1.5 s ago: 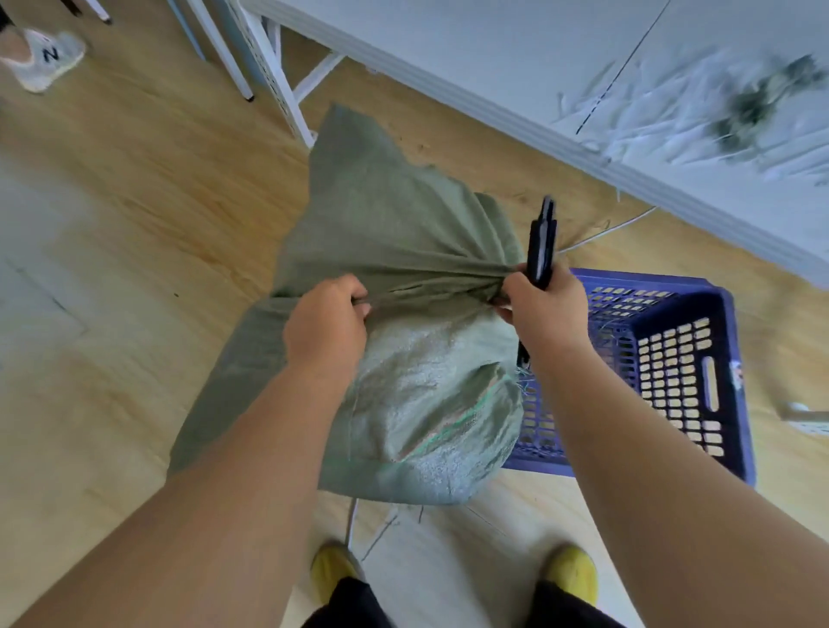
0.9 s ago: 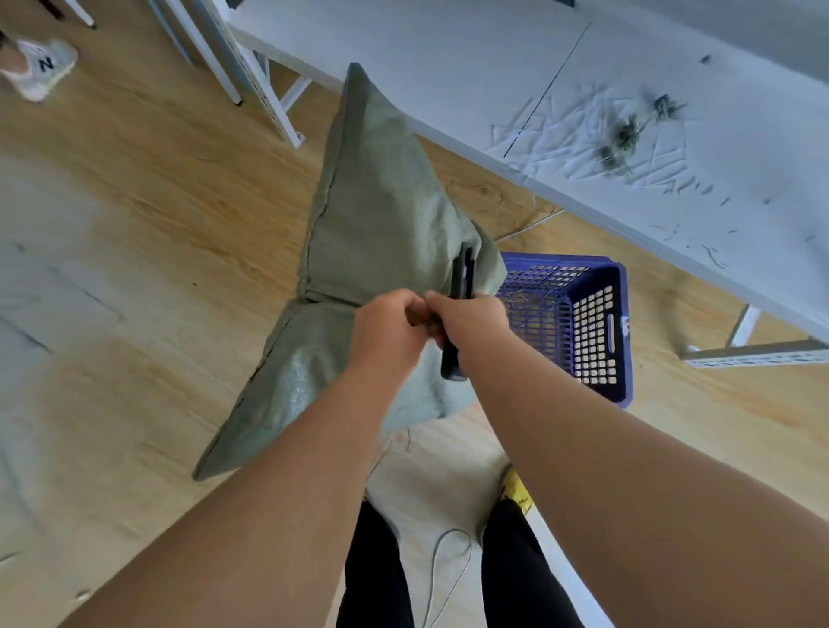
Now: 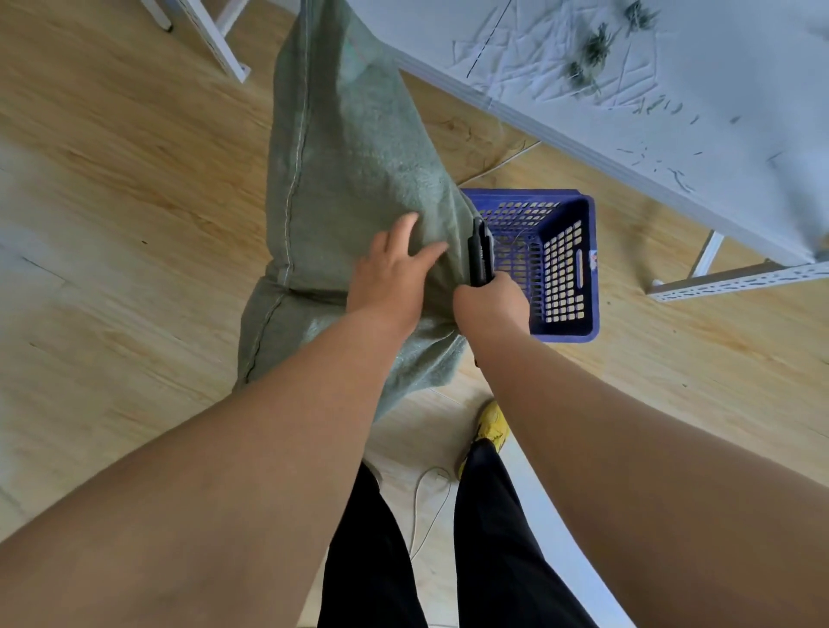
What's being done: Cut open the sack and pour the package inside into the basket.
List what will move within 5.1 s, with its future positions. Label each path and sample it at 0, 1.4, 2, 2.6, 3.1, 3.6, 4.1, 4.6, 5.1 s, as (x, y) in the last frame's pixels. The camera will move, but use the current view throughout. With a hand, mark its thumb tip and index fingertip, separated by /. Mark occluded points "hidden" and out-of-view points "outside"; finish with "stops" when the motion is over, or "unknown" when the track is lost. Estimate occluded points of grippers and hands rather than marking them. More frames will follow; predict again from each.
green woven sack: (356, 214) (405, 235) (475, 250) (630, 205) (605, 203) (583, 233) (616, 242) (725, 178) (677, 205)
black utility knife: (481, 272) (520, 238) (535, 277) outside (761, 4) (744, 51) outside outside outside
left hand: (406, 281)/(441, 238) (386, 261)/(352, 238) (441, 175)/(435, 152) (694, 22)/outside (475, 342)/(438, 291) (555, 295)/(517, 292) (506, 195)/(497, 152) outside (647, 23)/outside
right hand: (467, 293)/(474, 286) (509, 267)/(506, 258) (508, 294)/(510, 279) (733, 52)/outside (718, 29)/(735, 29) (698, 80)/(714, 73) outside outside outside

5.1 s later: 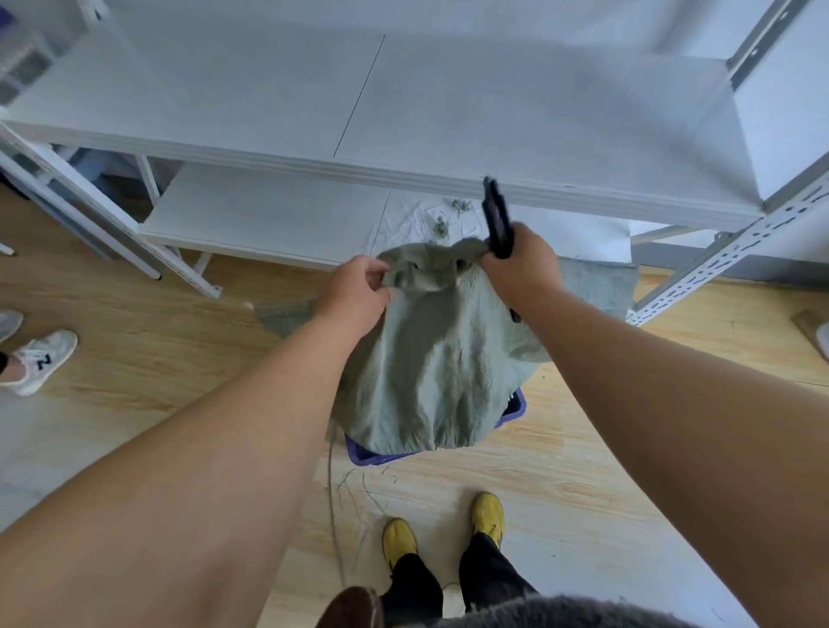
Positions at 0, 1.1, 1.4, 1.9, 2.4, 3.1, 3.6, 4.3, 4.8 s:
green woven sack: (434, 343) (480, 316) (481, 300) (480, 301) (490, 321) (487, 322) (439, 313) (401, 303) (406, 317)
black utility knife: (500, 236) (526, 223) (566, 186) (565, 172) (544, 226) (514, 210) (463, 196) (443, 169) (428, 214)
left hand: (389, 280)/(386, 259) (444, 221)/(452, 211) (443, 202)/(439, 194) (453, 218)/(432, 197) (476, 223)/(475, 212) (486, 195)/(504, 191) (372, 275)/(381, 258) (317, 246)/(319, 252) (341, 209)/(336, 194)
right hand: (488, 248)/(492, 237) (537, 252)/(530, 240) (569, 210)/(570, 202) (552, 195)/(563, 193) (526, 249)/(535, 237) (478, 222)/(483, 193) (434, 219)/(444, 189) (421, 190)/(427, 181) (384, 240)/(401, 208)

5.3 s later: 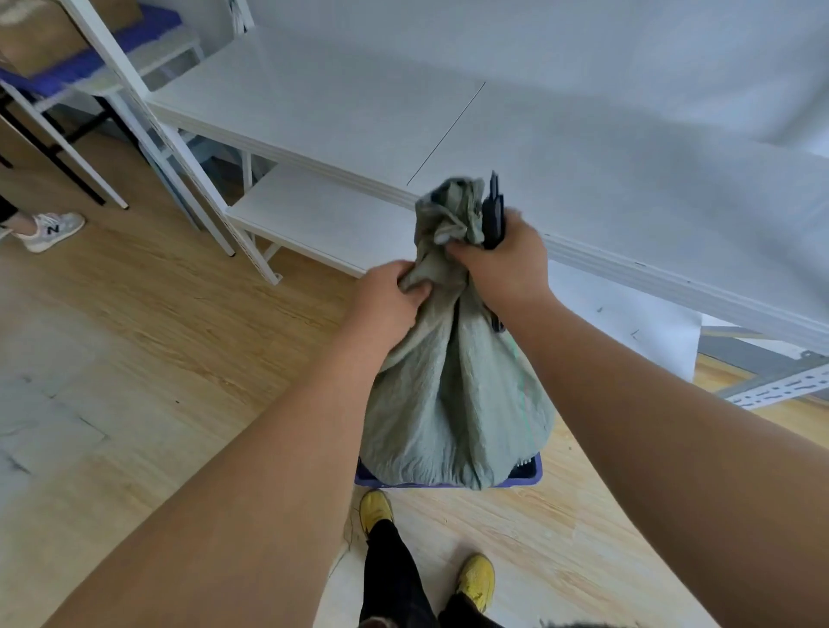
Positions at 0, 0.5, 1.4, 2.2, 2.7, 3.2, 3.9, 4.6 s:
green woven sack: (451, 343) (480, 321) (471, 338) (475, 308) (451, 312) (455, 275) (470, 278) (463, 288)
black utility knife: (494, 243) (532, 213) (542, 263) (519, 266) (508, 280) (503, 278) (516, 239) (515, 297)
left hand: (432, 286)/(429, 275) (445, 247)/(452, 238) (451, 275)/(426, 279) (486, 330)/(447, 287) (450, 287)/(439, 292) (478, 237)/(464, 234) (457, 265)/(437, 253) (453, 259)/(464, 270)
right hand: (447, 240)/(466, 226) (485, 201)/(499, 191) (487, 248)/(516, 241) (477, 257)/(496, 263) (459, 265)/(480, 264) (459, 272)/(480, 269) (485, 241)/(505, 247) (462, 301)/(489, 287)

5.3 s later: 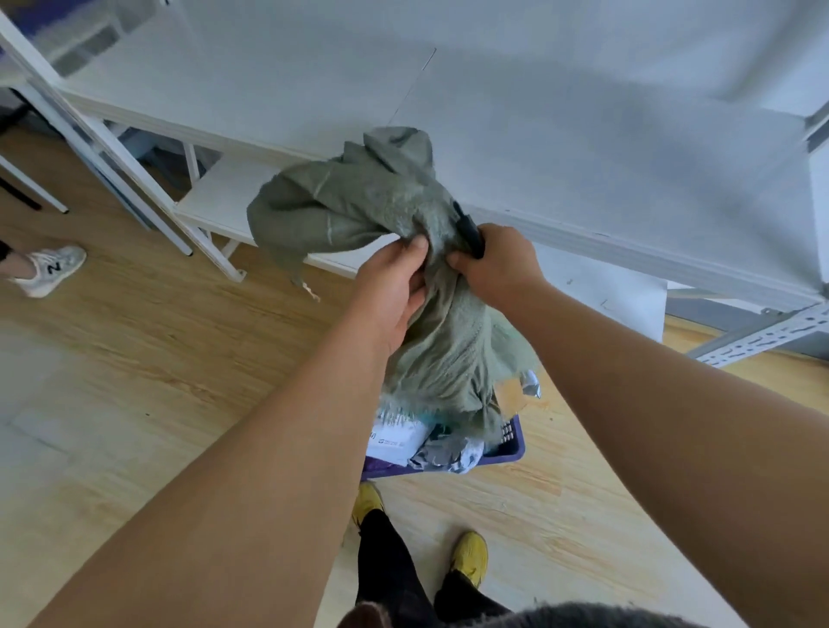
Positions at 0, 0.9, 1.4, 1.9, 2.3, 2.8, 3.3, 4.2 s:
green woven sack: (434, 253) (422, 242) (411, 250) (410, 212) (416, 224) (381, 226) (372, 226) (354, 209)
black utility knife: (474, 242) (470, 212) (483, 307) (478, 243) (481, 246) (448, 241) (454, 249) (432, 286)
left hand: (422, 237)/(433, 233) (443, 260)/(426, 257) (432, 254)/(420, 263) (424, 210)/(415, 205) (435, 296)/(418, 269) (421, 283)/(414, 282) (401, 259)/(389, 266) (384, 234)/(379, 246)
right hand: (451, 251)/(464, 250) (417, 197)/(447, 214) (427, 313)/(450, 287) (446, 250)/(455, 245) (456, 256)/(468, 260) (401, 242)/(417, 242) (410, 249)/(415, 222) (387, 289)/(403, 284)

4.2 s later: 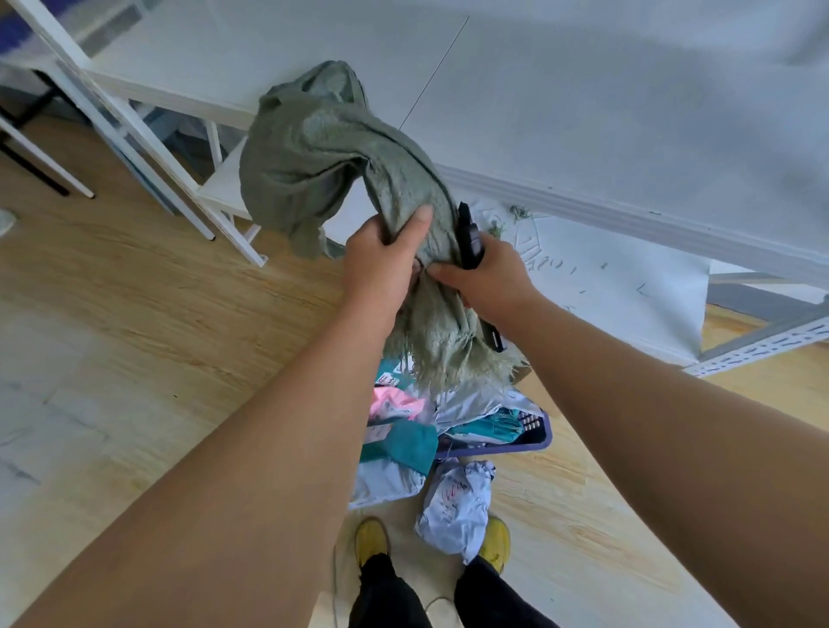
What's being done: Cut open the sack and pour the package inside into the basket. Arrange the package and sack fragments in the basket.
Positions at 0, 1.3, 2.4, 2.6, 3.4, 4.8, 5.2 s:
green woven sack: (395, 181) (351, 319) (375, 352) (378, 340) (334, 400) (319, 418) (319, 418)
black utility knife: (475, 265) (447, 370) (429, 354) (445, 363) (406, 401) (403, 382) (439, 387)
left hand: (428, 209)/(421, 222) (397, 340)/(392, 342) (416, 358)/(409, 348) (398, 350)/(394, 341) (372, 391)/(368, 388) (390, 425)/(376, 401) (410, 404)/(377, 377)
right hand: (428, 269)/(445, 262) (425, 385)/(432, 346) (400, 349)/(412, 349) (417, 352)/(427, 354) (393, 405)/(395, 410) (406, 386)/(406, 384) (432, 389)/(435, 386)

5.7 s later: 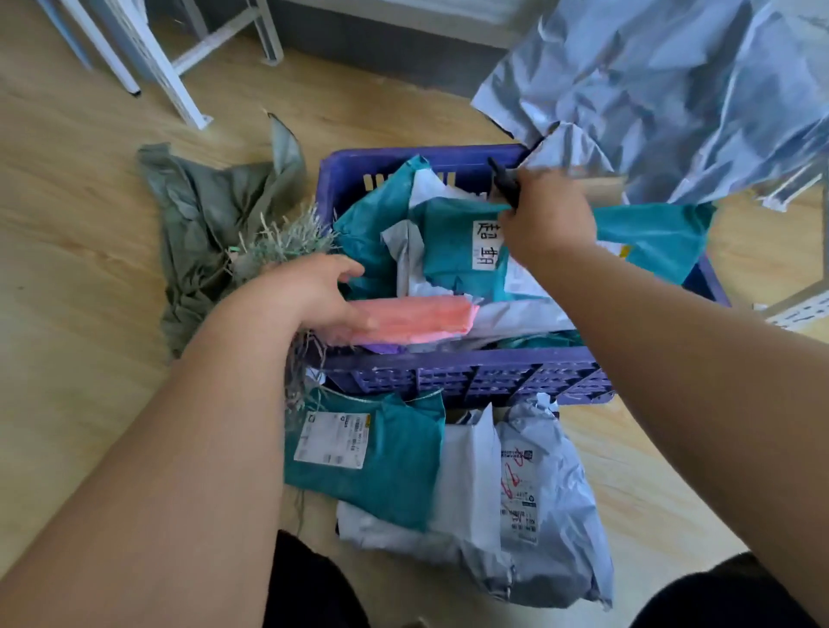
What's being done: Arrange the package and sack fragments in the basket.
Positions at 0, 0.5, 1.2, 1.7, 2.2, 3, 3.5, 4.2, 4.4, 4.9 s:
green woven sack: (227, 233) (210, 254) (204, 251) (175, 246) (171, 235) (180, 224) stops
black utility knife: (506, 185) (399, 294) (354, 249) (406, 260) (438, 248) (483, 269) (478, 282) (505, 136) (486, 111) (469, 241)
small pink package: (402, 320) (402, 337) (388, 314) (390, 297) (388, 266) (404, 253) (432, 205) stops
small teal mailer with white label: (538, 341) (538, 341) (538, 341) (538, 341) (538, 341) (538, 341) (538, 341) (489, 295) (481, 282) (454, 323)
loose sack fiber strands: hidden hidden (284, 298) (305, 234) (321, 209) (308, 120) (287, 104) (341, 108) (439, 152) (382, 154)
left hand: (383, 328)/(366, 264) (327, 339)/(330, 275) (239, 289)/(261, 278) (292, 220)/(310, 225) (305, 205)/(323, 204) (316, 127)/(350, 150) (302, 108)/(337, 131) (363, 120)/(393, 150) (455, 168)/(455, 159) (380, 154)/(408, 174)
right hand: (524, 207)/(511, 192) (401, 327)/(409, 314) (334, 264)/(340, 256) (358, 248)/(367, 257) (390, 228)/(397, 248) (428, 241)/(429, 253) (446, 208)/(434, 243) (451, 104)/(449, 128) (425, 74)/(428, 92) (428, 295)/(437, 234)

